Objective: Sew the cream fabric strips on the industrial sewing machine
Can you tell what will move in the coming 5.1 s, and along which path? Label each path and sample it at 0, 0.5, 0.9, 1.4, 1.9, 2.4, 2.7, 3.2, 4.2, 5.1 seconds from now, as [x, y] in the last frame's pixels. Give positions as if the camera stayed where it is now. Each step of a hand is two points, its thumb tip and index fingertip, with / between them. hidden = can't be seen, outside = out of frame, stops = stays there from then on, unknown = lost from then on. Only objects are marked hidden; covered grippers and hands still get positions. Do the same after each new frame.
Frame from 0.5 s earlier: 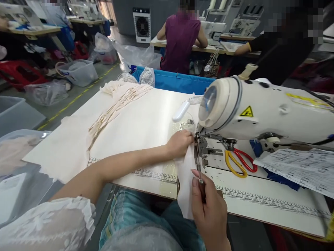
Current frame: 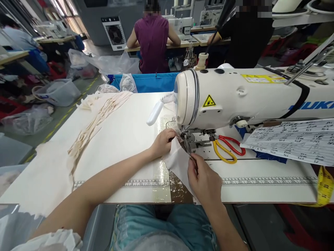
wooden-handled awl: [192, 159] [191, 158] [189, 156] [189, 154] [189, 153] [190, 153] [191, 158] [203, 198] [196, 180] [190, 171]
sheer white fabric piece: [178, 160] [178, 160] [178, 160] [178, 159] [178, 159] [178, 159] [178, 161] [185, 185] [186, 180] [183, 170]
left hand: [182, 139]/[180, 142] [180, 139]/[180, 143] [181, 139]/[180, 142] [182, 139]/[180, 142] [181, 139]/[180, 140] [179, 138]/[179, 142] [176, 143]/[182, 144] [181, 154]/[185, 148] [180, 156]/[186, 147] [181, 161]/[185, 149]
right hand: [193, 161]/[190, 155] [192, 159]/[190, 153] [191, 158]/[189, 152] [192, 158]/[190, 153] [192, 158]/[190, 152] [193, 157]/[190, 153] [193, 162]/[192, 156] [203, 202]/[198, 190] [200, 186]/[195, 177] [193, 176]/[188, 168]

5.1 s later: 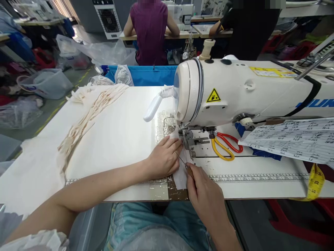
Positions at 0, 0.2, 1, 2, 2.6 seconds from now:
wooden-handled awl: [188, 168] [186, 164] [195, 175] [212, 181] [196, 175]
sheer white fabric piece: [181, 167] [179, 164] [181, 160] [170, 134] [169, 129]
right hand: [191, 174]/[186, 165] [191, 169]/[186, 162] [192, 176]/[188, 170] [203, 180]/[202, 173] [192, 176]/[190, 163]

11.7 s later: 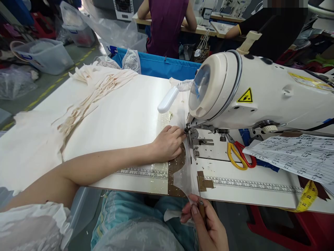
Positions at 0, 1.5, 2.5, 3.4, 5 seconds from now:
wooden-handled awl: [201, 206] [216, 205] [195, 153] [194, 151] hidden
sheer white fabric piece: [184, 174] [183, 192] [186, 157] [186, 155] [196, 191]
left hand: [181, 145]/[185, 137] [184, 136]/[183, 139] [187, 135]/[185, 138] [187, 134]/[186, 134] [180, 150]/[186, 144]
right hand: [196, 202]/[188, 197] [201, 205]/[193, 191] [197, 156]/[193, 149] [196, 155]/[193, 148] unknown

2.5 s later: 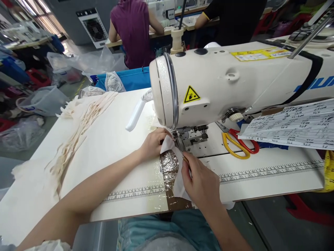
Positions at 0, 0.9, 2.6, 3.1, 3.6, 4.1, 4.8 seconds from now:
wooden-handled awl: [184, 158] [183, 156] hidden [220, 212] [214, 213] [209, 201] [197, 182]
sheer white fabric piece: [177, 164] [177, 162] [197, 199] [197, 195] [190, 202] [187, 198] [181, 187]
left hand: [173, 141]/[173, 144] [174, 140]/[173, 140] [172, 158]/[177, 149] [167, 151]/[177, 144] stops

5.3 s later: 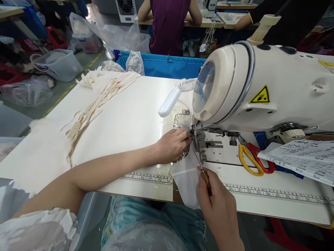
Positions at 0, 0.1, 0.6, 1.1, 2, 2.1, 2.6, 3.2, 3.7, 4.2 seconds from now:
wooden-handled awl: [205, 176] [204, 177] [194, 187] [203, 159] [201, 158] [201, 158] [199, 155] [200, 154] [204, 180] [215, 203]
sheer white fabric piece: [187, 176] [186, 175] [178, 177] [186, 162] [185, 162] [185, 162] [184, 162] [186, 161] [186, 172] [194, 190]
left hand: [186, 145]/[189, 142] [185, 145]/[188, 141] [191, 138]/[189, 140] [191, 135]/[187, 137] [191, 135]/[187, 137] [191, 135]/[187, 137] [191, 135]/[187, 137] [186, 133]/[186, 136] [184, 140]/[192, 144] [188, 152]/[195, 145]
right hand: [203, 178]/[197, 171] [201, 180]/[195, 170] [192, 189]/[185, 175] [205, 162]/[202, 153] [203, 161]/[201, 153] [203, 162]/[201, 153] [202, 160]/[199, 152] [204, 161]/[200, 152] [205, 181]/[201, 172] [214, 208]/[212, 202]

